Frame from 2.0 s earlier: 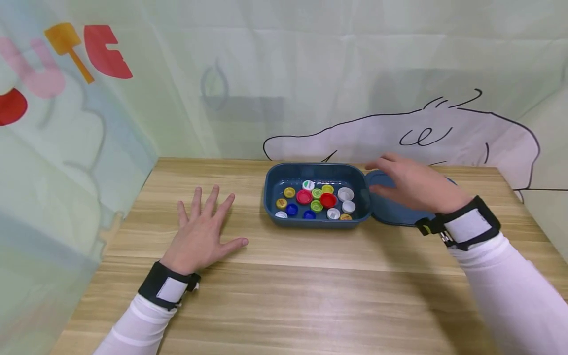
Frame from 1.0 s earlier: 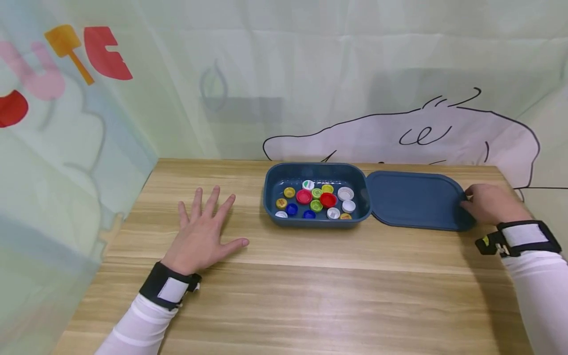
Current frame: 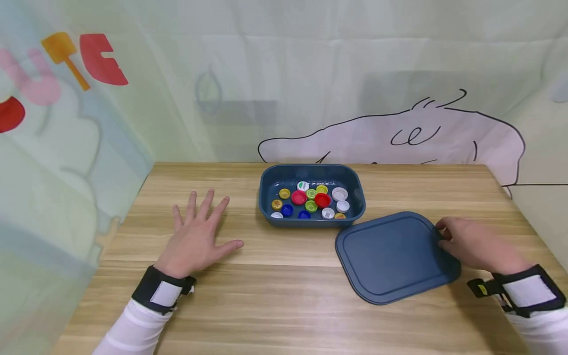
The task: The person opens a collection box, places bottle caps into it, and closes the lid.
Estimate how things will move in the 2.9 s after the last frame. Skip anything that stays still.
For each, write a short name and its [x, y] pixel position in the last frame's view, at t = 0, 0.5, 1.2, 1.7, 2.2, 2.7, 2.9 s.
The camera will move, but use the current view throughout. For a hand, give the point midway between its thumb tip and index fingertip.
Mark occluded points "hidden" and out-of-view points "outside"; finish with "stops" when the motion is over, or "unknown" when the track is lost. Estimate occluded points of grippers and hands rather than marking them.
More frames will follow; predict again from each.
blue plastic lid: [398, 256] [352, 270] [320, 271] [317, 272] [310, 276] [310, 270] [311, 253]
left hand: [241, 220] [268, 244] [267, 244] [266, 245] [266, 260] [260, 268] [258, 254]
right hand: [442, 235] [399, 244] [369, 255] [370, 256] [368, 257] [370, 252] [374, 241]

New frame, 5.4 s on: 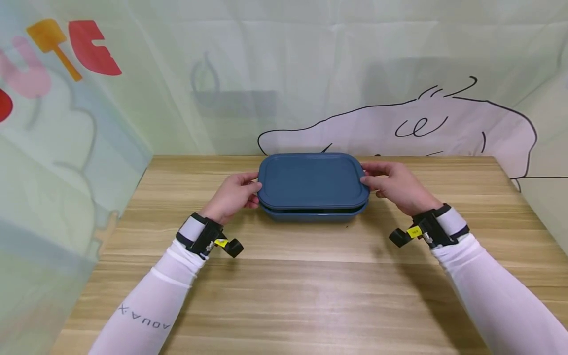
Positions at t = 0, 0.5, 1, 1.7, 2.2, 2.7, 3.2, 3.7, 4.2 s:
blue plastic lid: hidden [314, 185] [314, 186] [314, 189] [313, 191] [313, 194] [314, 195] [316, 202] [316, 208]
blue plastic box: [313, 214] [313, 214] [314, 218] [314, 222] [314, 224] [313, 228] [314, 229] [316, 238] [316, 245]

